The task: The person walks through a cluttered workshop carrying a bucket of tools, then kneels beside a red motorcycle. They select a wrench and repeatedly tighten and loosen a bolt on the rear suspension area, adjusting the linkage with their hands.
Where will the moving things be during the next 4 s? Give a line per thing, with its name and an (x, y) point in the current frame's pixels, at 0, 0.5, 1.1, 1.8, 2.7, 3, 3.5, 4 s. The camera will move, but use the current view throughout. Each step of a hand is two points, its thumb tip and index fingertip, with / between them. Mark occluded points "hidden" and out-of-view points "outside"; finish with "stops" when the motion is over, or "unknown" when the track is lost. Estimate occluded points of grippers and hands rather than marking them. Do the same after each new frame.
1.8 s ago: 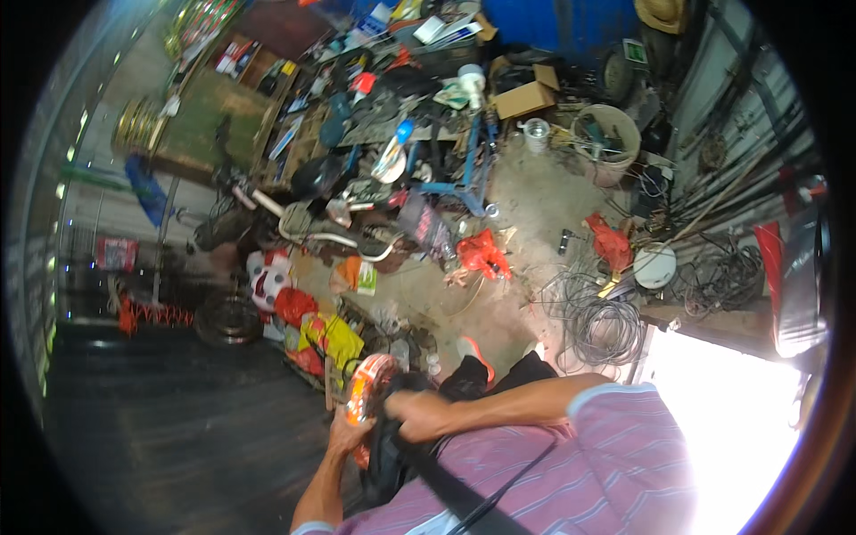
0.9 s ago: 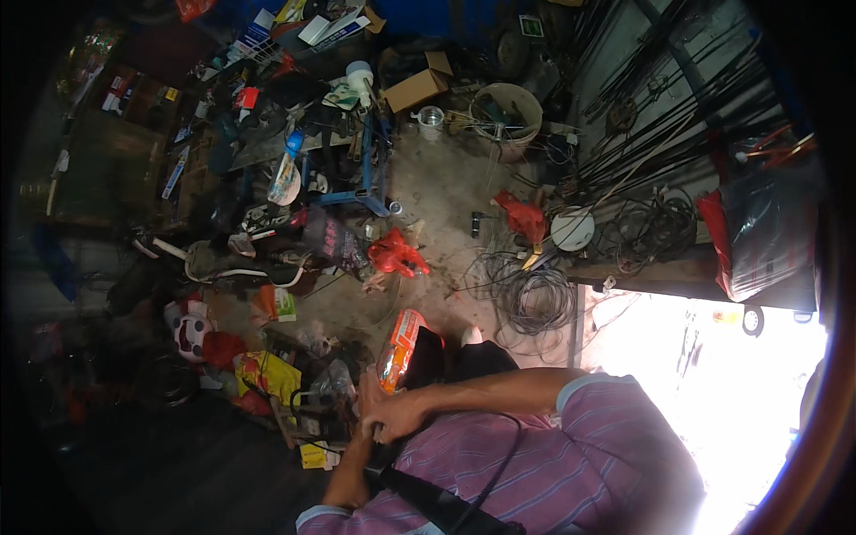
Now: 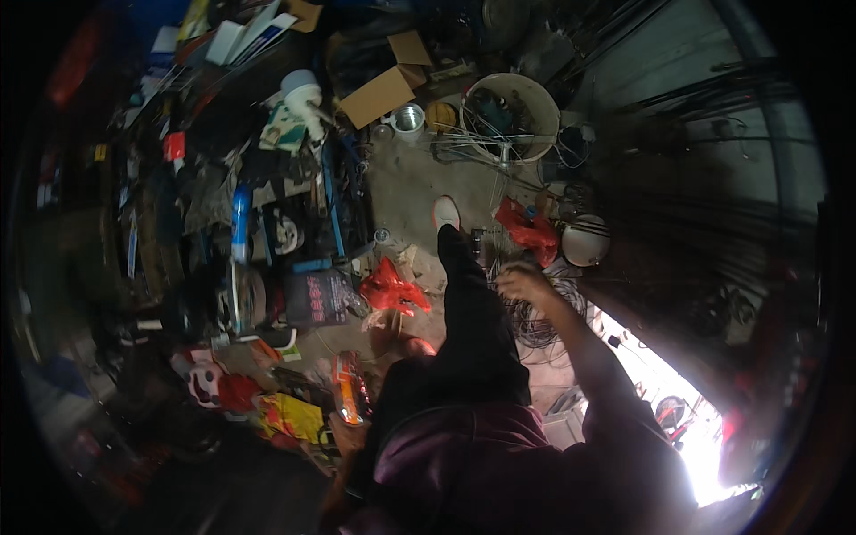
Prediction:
small tire in orange and white wrapping: (352, 388) (353, 384) (355, 383) (371, 382) (385, 404) (389, 413) (384, 412) (369, 388)
metal wheel hub with spokes and cable: (500, 146) (500, 146) (505, 170) (505, 179) (461, 195) (416, 195) (409, 188) (432, 161)
left hand: (365, 422)/(344, 416) (372, 416)/(340, 409) (365, 415)/(344, 410) (385, 415)/(363, 414) (401, 427)/(381, 428) (407, 433)/(387, 435) (402, 431)/(382, 434) (383, 403)/(362, 404)
right hand: (512, 271)/(504, 268) (528, 187)/(522, 193) (523, 174)/(513, 185) (532, 169)/(519, 176) (480, 193)/(474, 191) (419, 195)/(425, 199) (407, 202)/(413, 193) (519, 177)/(516, 178)

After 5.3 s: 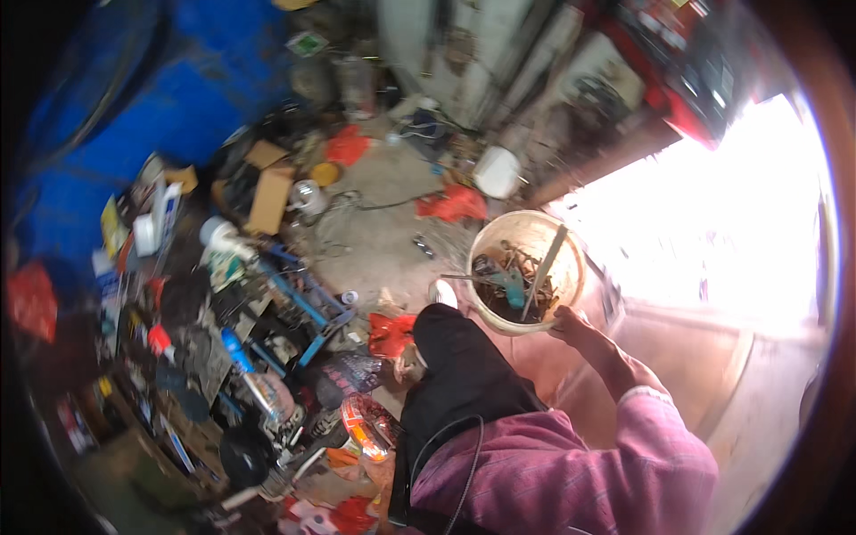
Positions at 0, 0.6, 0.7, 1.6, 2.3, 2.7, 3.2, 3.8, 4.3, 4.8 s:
small tire in orange and white wrapping: (369, 428) (465, 355) (500, 331) (631, 200) (648, 150) (659, 131) (659, 119) (670, 112) (669, 110) (690, 119)
white plastic tool bucket: (526, 272) (610, 386) (613, 391) (636, 353) (640, 299) (675, 265) (683, 238) (690, 224) (697, 215) (699, 217)
teal cordless drill: (502, 281) (585, 381) (589, 386) (613, 343) (648, 280) (660, 253) (670, 228) (681, 214) (689, 205) hidden
claw hammer with pale handle: (544, 270) (614, 398) (616, 403) (641, 366) (644, 311) (679, 275) (688, 248) (693, 232) (701, 221) (702, 221)
left hand: (390, 445)/(371, 447) (469, 397)/(443, 374) (500, 374)/(480, 344) (633, 220)/(622, 197) (652, 159)/(640, 143) (662, 136)/(652, 123) (663, 121)/(652, 110) (672, 109)/(664, 102) (671, 111)/(663, 103) (691, 121)/(687, 112)
right hand: (556, 311)/(555, 314) (586, 428)/(583, 429) (587, 433)/(583, 433) (616, 386)/(609, 385) (625, 318)/(619, 314) (664, 278)/(659, 277) (676, 250)/(672, 250) (685, 230)/(682, 228) (693, 217)/(688, 216) (695, 214)/(693, 211)

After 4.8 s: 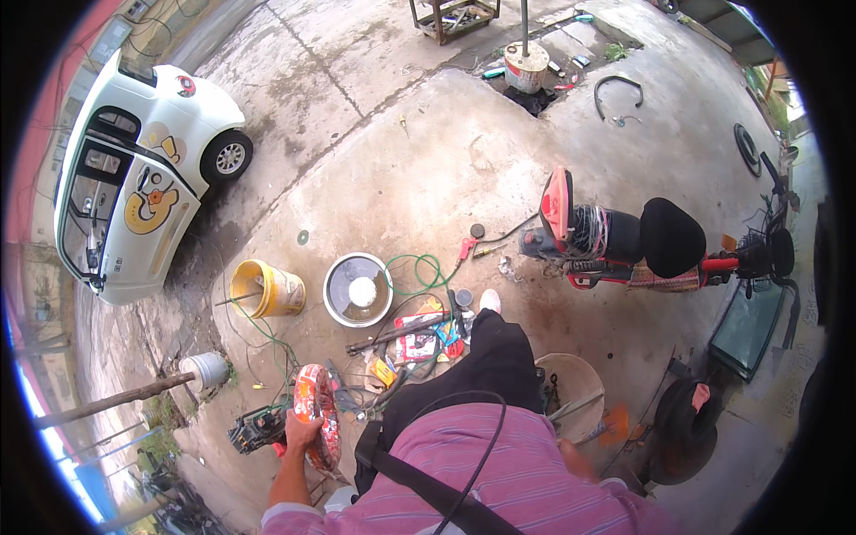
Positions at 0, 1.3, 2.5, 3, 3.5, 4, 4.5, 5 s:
small tire in orange and white wrapping: (316, 416) (336, 96) (528, 51) (570, 93) (545, 127) stops
white plastic tool bucket: (564, 397) (473, 291) (555, 156) (574, 165) (584, 151) stops
teal cordless drill: hidden (464, 257) (557, 130) (580, 149) (585, 140) (587, 141) (607, 110) (533, 159)
claw hammer with pale handle: (575, 405) (479, 297) (570, 155) (593, 166) (597, 160) stops
left hand: (322, 418)/(300, 412) (332, 99)/(325, 92) (496, 52)/(505, 46) (536, 101)/(549, 93) (579, 97)/(580, 98) (592, 143)/(601, 142) (609, 98)/(619, 89) (518, 155)/(539, 159)
right hand: (556, 439)/(548, 440) (444, 321)/(432, 316) (538, 162)/(533, 164) (563, 170)/(560, 180) (569, 161)/(565, 170) (508, 186)/(507, 190) (514, 192)/(512, 195) (522, 195)/(524, 185)

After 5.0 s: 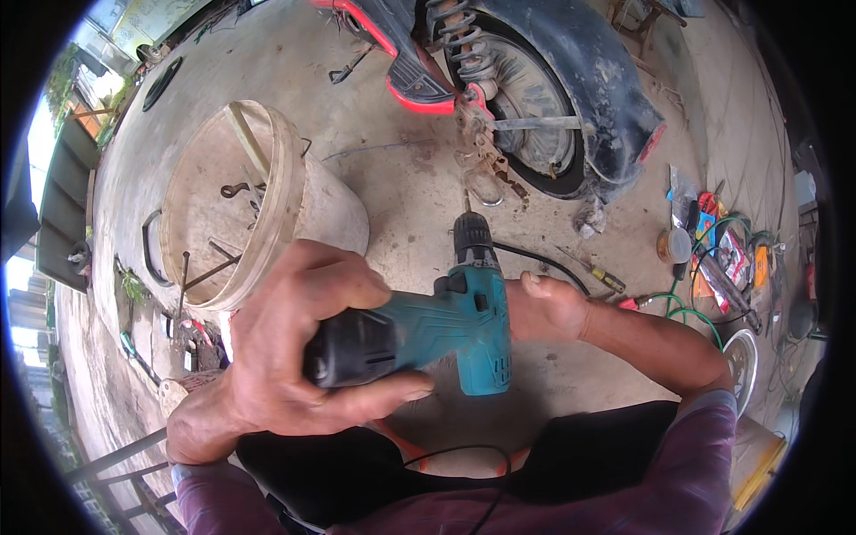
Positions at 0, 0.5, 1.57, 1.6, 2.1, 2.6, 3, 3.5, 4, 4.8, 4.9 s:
white plastic tool bucket: (261, 207) (261, 207) (253, 199) (254, 201) (275, 219) (331, 222) (341, 225) (338, 218) (336, 218) (318, 225) (314, 236)
teal cordless drill: (428, 321) (531, 307) (643, 251) (644, 253) (626, 247) stops
left hand: (418, 391)/(377, 289) (477, 355)/(484, 320) (285, 245)/(260, 217) (290, 248)/(265, 218) (342, 349)/(309, 293) (383, 391)/(368, 356) (385, 389)/(374, 363) (376, 385)/(357, 350) (369, 380)/(352, 340) (346, 433)/(334, 366) (307, 444)/(287, 360)
right hand: (522, 269)/(457, 293) (566, 264)/(563, 271) (652, 224)/(661, 226) (656, 227)/(665, 226) (548, 252)/(553, 248) (423, 229)/(422, 183) (444, 240)/(437, 191) (442, 219)/(436, 181) (436, 206)/(426, 170) (423, 244)/(415, 185) (419, 258)/(405, 183)

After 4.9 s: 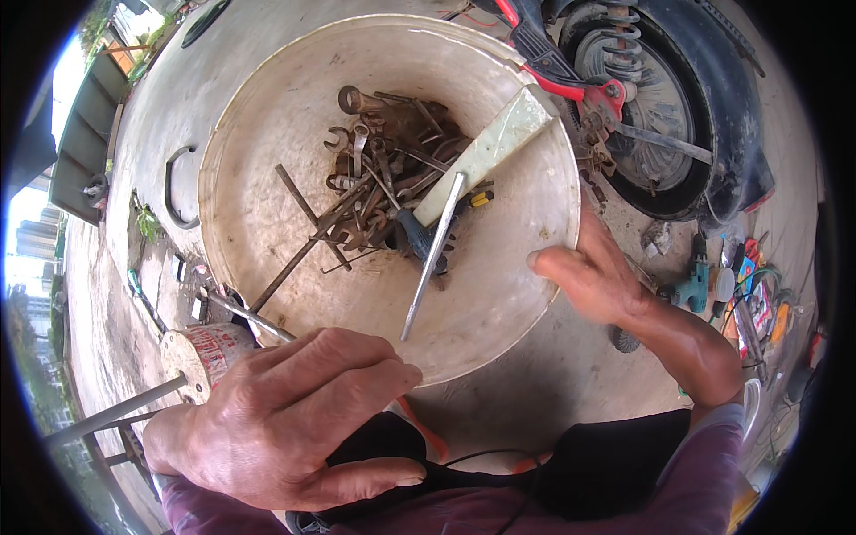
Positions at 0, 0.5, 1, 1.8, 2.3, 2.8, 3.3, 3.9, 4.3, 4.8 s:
white plastic tool bucket: (389, 198) (388, 223) (386, 229) (394, 209) (383, 181) (394, 187) (385, 192) (400, 180) stops
claw hammer with pale handle: (481, 158) (462, 189) (325, 244) (250, 211) (155, 69) (144, 94) (183, 35) (161, 161) (236, 186) hidden
left hand: (412, 470)/(408, 369) (457, 235)/(447, 194) (373, 270)/(374, 248) (339, 248)/(317, 229) unknown
right hand: (549, 256)/(538, 167) (541, 277)/(535, 181) (532, 275)/(532, 185) (542, 252)/(526, 157) (529, 215)/(519, 138) (547, 222)/(532, 145) (541, 214)/(522, 139) (553, 200)/(536, 140) (561, 194)/(543, 146) (557, 205)/(540, 147)

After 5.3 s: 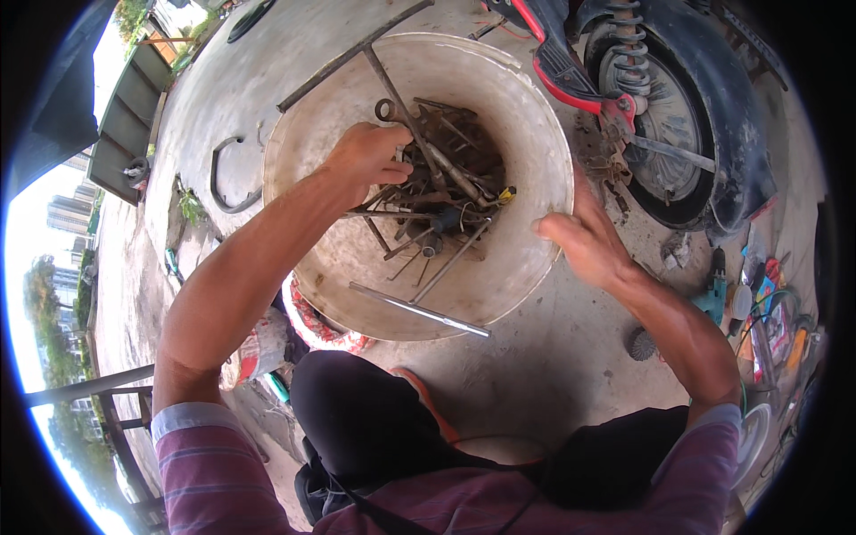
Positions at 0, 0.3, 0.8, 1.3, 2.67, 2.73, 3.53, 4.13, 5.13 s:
white plastic tool bucket: (419, 186) (414, 206) (411, 215) (413, 208) (417, 248) (417, 249) (436, 254) (389, 171) (385, 130)
large dark ring wrench: (399, 118) (399, 118) (399, 118) (399, 118) (399, 118) (399, 118) (359, 253) (326, 174) (246, 71)
left hand: (412, 131)/(405, 139) (405, 118)/(400, 119) (406, 124)/(411, 133) (427, 149)/(429, 145) (449, 250)/(430, 236) (450, 259)/(431, 245) (442, 297)/(445, 272) (283, 101)/(299, 95) (180, 24)/(194, 22)
right hand: (546, 226)/(537, 153) (544, 245)/(531, 165) (541, 249)/(536, 174) (543, 241)/(536, 172) (548, 308)/(549, 218) (548, 315)/(551, 225) (574, 288)/(561, 236) (497, 116)/(491, 120) (432, 59)/(442, 69)

